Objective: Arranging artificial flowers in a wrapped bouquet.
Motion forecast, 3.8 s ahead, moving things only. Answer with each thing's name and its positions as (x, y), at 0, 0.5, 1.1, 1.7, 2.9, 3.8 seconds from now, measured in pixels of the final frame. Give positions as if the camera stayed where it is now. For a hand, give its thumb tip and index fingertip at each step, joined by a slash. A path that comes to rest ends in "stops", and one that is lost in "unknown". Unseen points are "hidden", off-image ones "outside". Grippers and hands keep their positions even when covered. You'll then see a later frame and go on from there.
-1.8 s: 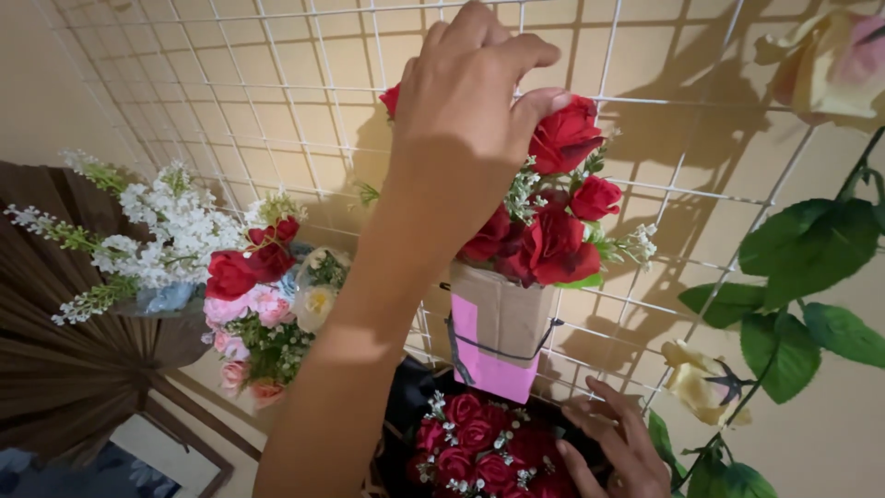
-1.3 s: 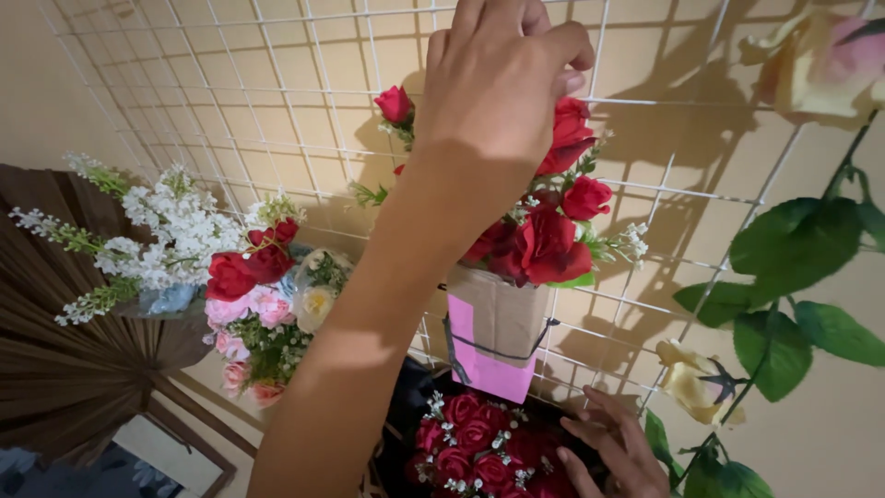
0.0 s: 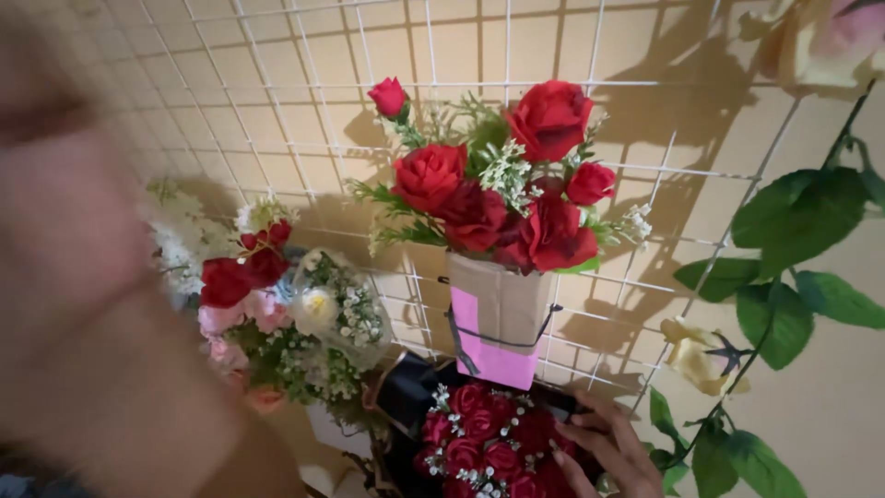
right hand: (557, 459)/(559, 435) (537, 464)/(538, 434) (541, 472)/(538, 447) (519, 422)/(525, 403) outside (468, 369)/(489, 363)

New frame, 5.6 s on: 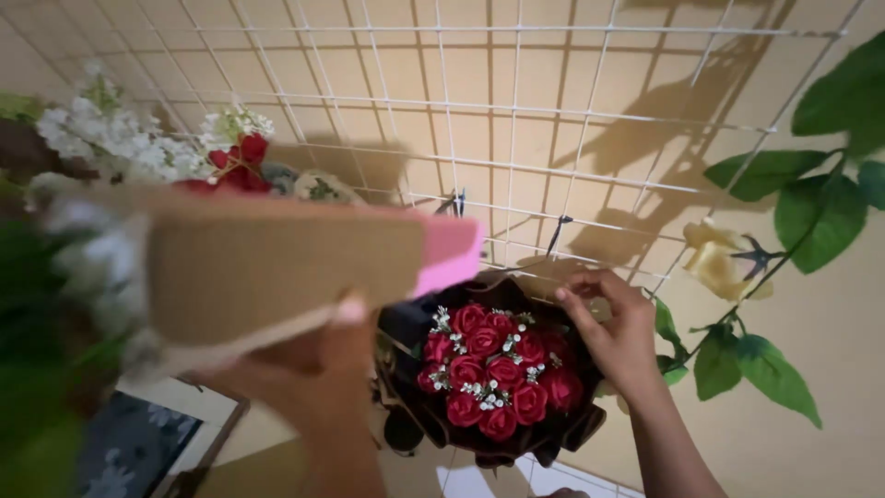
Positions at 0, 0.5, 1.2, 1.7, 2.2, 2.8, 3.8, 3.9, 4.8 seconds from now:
red rose bouquet in a pink and brown cardboard box: (194, 277) (260, 463) outside hidden hidden hidden hidden hidden hidden
left hand: (346, 300)/(210, 316) (441, 452)/(347, 460) outside unknown
right hand: (558, 298)/(567, 286) outside/(469, 386) outside outside unknown

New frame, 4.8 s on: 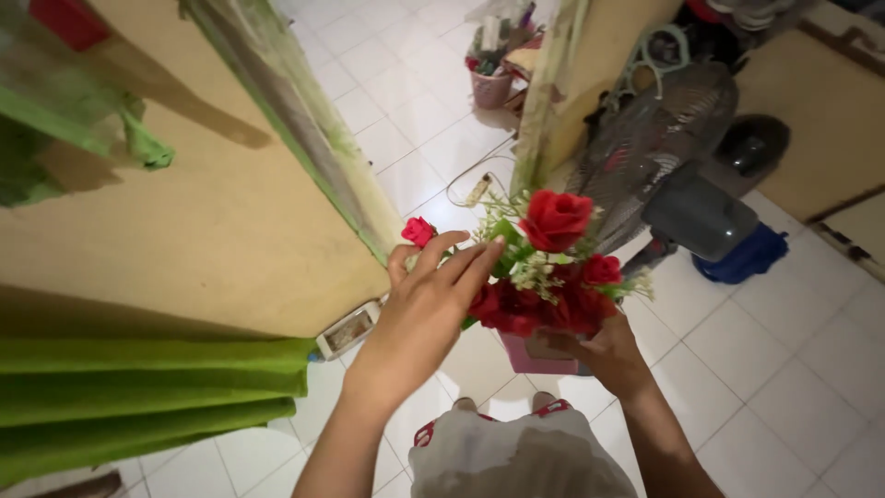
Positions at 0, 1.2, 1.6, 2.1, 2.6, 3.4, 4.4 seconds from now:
red rose bouquet in a pink and brown cardboard box: (536, 290) (558, 329) (551, 315) (551, 313) (551, 318) (560, 299) (578, 290)
left hand: (471, 302)/(493, 237) (514, 263)/(527, 256) (522, 254)/(527, 234) (511, 249)/(499, 216) (479, 253)/(445, 218) (558, 317)/(553, 283) (541, 330)/(551, 349)
right hand: (548, 341)/(553, 292) (576, 379)/(581, 306) (574, 371)/(579, 310) (571, 373)/(576, 308) (568, 371)/(572, 310) (559, 348)/(572, 298) (586, 339)/(602, 309)

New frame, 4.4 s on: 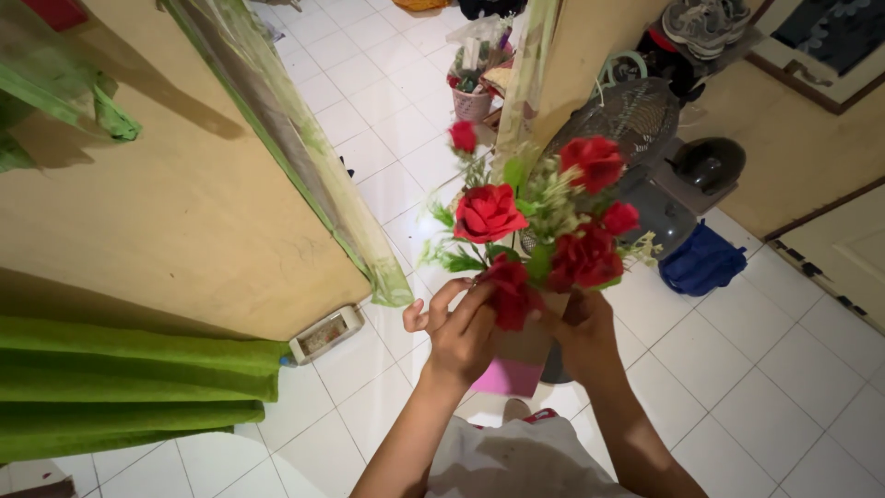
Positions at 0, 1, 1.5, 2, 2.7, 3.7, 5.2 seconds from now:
red rose bouquet in a pink and brown cardboard box: (523, 270) (515, 270) (505, 272) (492, 264) (483, 263) stops
left hand: (483, 301)/(493, 320) (474, 270)/(478, 257) (453, 262)/(473, 247) (438, 245)/(454, 230) (429, 240)/(447, 225) (437, 236)/(452, 237) (437, 246)/(445, 225)
right hand: (533, 320)/(549, 292) (527, 325)/(544, 282) (518, 318)/(537, 276) (500, 307)/(513, 264) (497, 300)/(508, 258) stops

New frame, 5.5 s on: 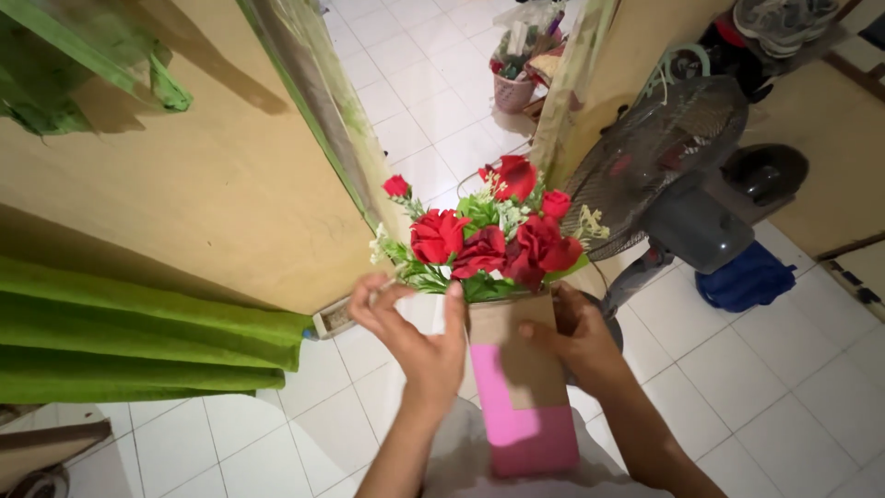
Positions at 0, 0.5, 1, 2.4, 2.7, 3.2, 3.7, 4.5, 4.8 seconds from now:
red rose bouquet in a pink and brown cardboard box: (505, 297) (496, 313) (503, 320) (494, 326) (495, 325) (488, 328) (493, 329) (492, 326) (475, 314)
left hand: (463, 284)/(422, 284) (480, 308)/(436, 290) (496, 321)/(488, 305) (482, 315)/(485, 313) (479, 319)/(483, 314) (474, 327)/(473, 311) (477, 326)/(479, 310) (473, 321)/(477, 312) (463, 311)/(461, 300)
right hand: (523, 335)/(529, 295) (504, 367)/(516, 325) (495, 293)/(482, 254) (506, 294)/(489, 291) (501, 292)/(493, 293) (487, 299)/(482, 301) (488, 308)/(490, 312) (488, 306)/(492, 305) (459, 289)/(466, 289)

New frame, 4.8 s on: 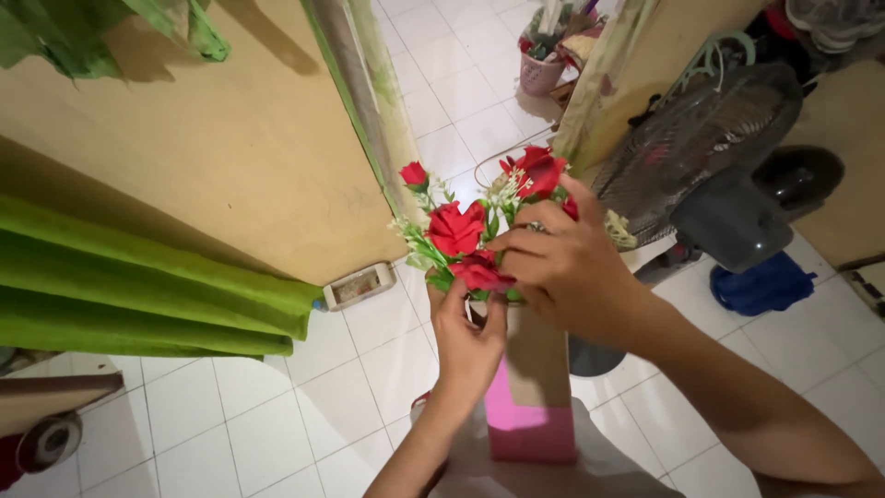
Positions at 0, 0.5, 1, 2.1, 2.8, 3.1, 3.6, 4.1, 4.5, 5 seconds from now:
red rose bouquet in a pink and brown cardboard box: (514, 299) (497, 298) (441, 286) (527, 48) outside outside outside outside outside outside
left hand: (499, 295)/(499, 283) (484, 304)/(486, 282) (431, 290)/(433, 268) (513, 72)/(508, 49) outside outside outside outside outside outside
right hand: (503, 271)/(509, 272) (491, 281)/(483, 260) (433, 265)/(430, 259) (531, 40)/(523, 24) outside outside outside outside outside outside

